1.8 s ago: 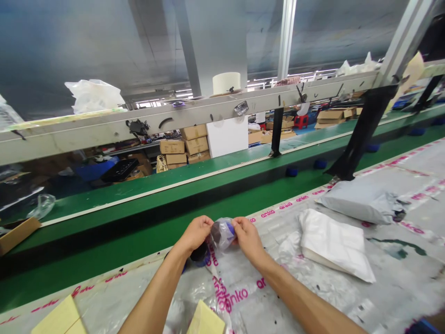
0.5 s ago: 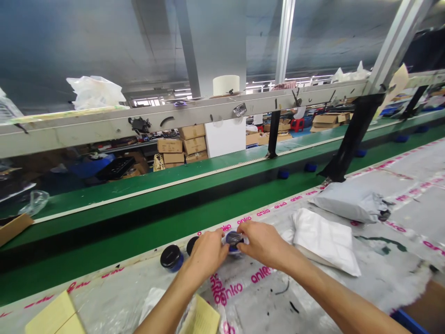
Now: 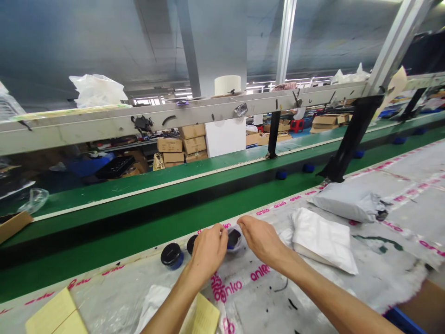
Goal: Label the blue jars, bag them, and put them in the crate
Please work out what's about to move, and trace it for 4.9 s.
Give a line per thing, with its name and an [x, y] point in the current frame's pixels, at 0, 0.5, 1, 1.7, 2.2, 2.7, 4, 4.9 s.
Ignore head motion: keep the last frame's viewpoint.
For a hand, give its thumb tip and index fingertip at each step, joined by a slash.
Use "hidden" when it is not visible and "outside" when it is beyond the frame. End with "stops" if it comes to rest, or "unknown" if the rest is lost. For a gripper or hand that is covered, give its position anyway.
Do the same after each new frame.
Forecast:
blue jar in clear bag: [233, 239] [231, 237] [239, 234] [250, 230] stops
clear plastic bag: hidden hidden hidden [157, 327] [157, 330] [179, 326] [193, 274] [181, 289]
left hand: [227, 231]/[225, 237] [216, 228]/[220, 230] [211, 229]/[213, 234] [144, 314]/[147, 305] [146, 304]/[139, 287] [161, 300]/[166, 295] outside [165, 279]/[182, 269]
right hand: [243, 224]/[239, 227] [244, 226]/[235, 223] [227, 238]/[227, 244] [218, 251]/[222, 251] [180, 297]/[176, 301] [183, 280]/[198, 278] [203, 244]/[209, 249] [176, 277]/[181, 269]

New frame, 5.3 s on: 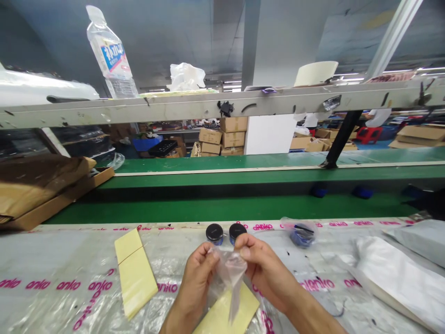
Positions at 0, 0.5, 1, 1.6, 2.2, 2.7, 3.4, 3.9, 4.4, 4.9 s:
clear plastic bag: [229, 276] [236, 272] [223, 285] [224, 268] [225, 273] [230, 282] [251, 260] [250, 240] [240, 230] [240, 231]
left hand: [219, 250]/[217, 252] [218, 245]/[222, 241] [221, 247]/[229, 238] [221, 249]/[221, 252] [212, 244]/[220, 257] [235, 254]/[235, 254] [222, 247]/[219, 243] [230, 232]/[235, 230] [224, 226]/[232, 227] [228, 228]/[239, 230]
right hand: [239, 255]/[238, 251] [252, 238]/[239, 242] [220, 261]/[227, 262] [235, 245]/[232, 251] [235, 250]/[239, 249] [232, 258]/[243, 277] [260, 243]/[250, 249] [247, 228]/[248, 235] [246, 222]/[243, 227] [250, 225]/[247, 227]

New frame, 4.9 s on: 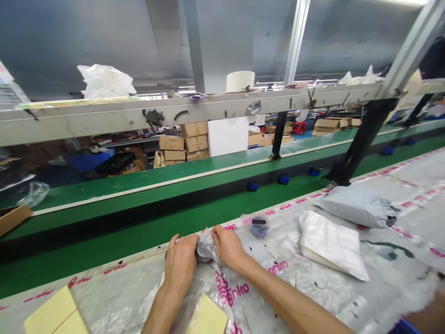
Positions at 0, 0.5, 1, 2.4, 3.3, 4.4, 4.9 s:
blue jar with black lid: [204, 249] [224, 249] [231, 264] [244, 244] stops
clear plastic bag: [205, 245] [224, 250] [231, 264] [244, 240] stops
clear plastic bag: [149, 308] [149, 308] [149, 308] [175, 301] [181, 304] [180, 306] [175, 311]
left hand: [189, 248]/[202, 245] [207, 246]/[210, 248] [217, 259]/[222, 259] [167, 279]/[167, 286] [158, 292]/[167, 298] [141, 317]/[137, 312] [153, 285]/[157, 269]
right hand: [214, 235]/[211, 238] [220, 228]/[219, 232] [241, 254]/[240, 260] [194, 287]/[200, 277] [197, 282]/[196, 266] [198, 263]/[198, 273] [174, 261]/[177, 264]

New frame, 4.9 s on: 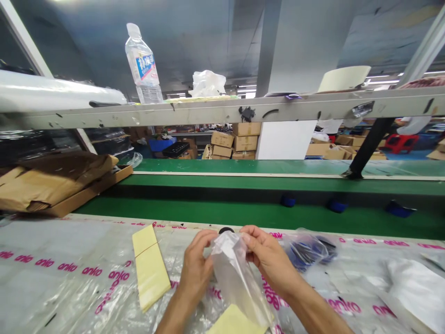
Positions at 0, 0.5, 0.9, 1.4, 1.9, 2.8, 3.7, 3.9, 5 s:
clear plastic bag: [235, 274] [233, 247] [240, 251] [226, 245] [226, 271] [233, 271] [235, 244] [230, 238] [229, 240]
left hand: [217, 246]/[220, 236] [229, 241]/[226, 233] [224, 240]/[224, 240] [211, 240]/[213, 240] [221, 246]/[218, 252] [225, 247]/[220, 253] [220, 228]/[219, 234] [217, 226]/[218, 232] [219, 229]/[215, 233]

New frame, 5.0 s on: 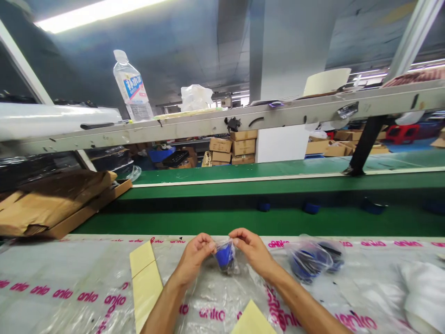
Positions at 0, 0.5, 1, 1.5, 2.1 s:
blue jar with black lid: [224, 256] [230, 276] [231, 278] [230, 276] [236, 271]
clear plastic bag: [226, 256] [232, 275] [232, 278] [230, 275] [234, 271]
left hand: [217, 245]/[213, 248] [216, 270]/[220, 265] [225, 268]/[219, 269] [216, 256]/[219, 266] [221, 258]/[224, 267]
right hand: [234, 240]/[230, 238] [242, 253]/[237, 252] [242, 264]/[240, 266] [234, 261]/[232, 246] [243, 242]/[237, 243]

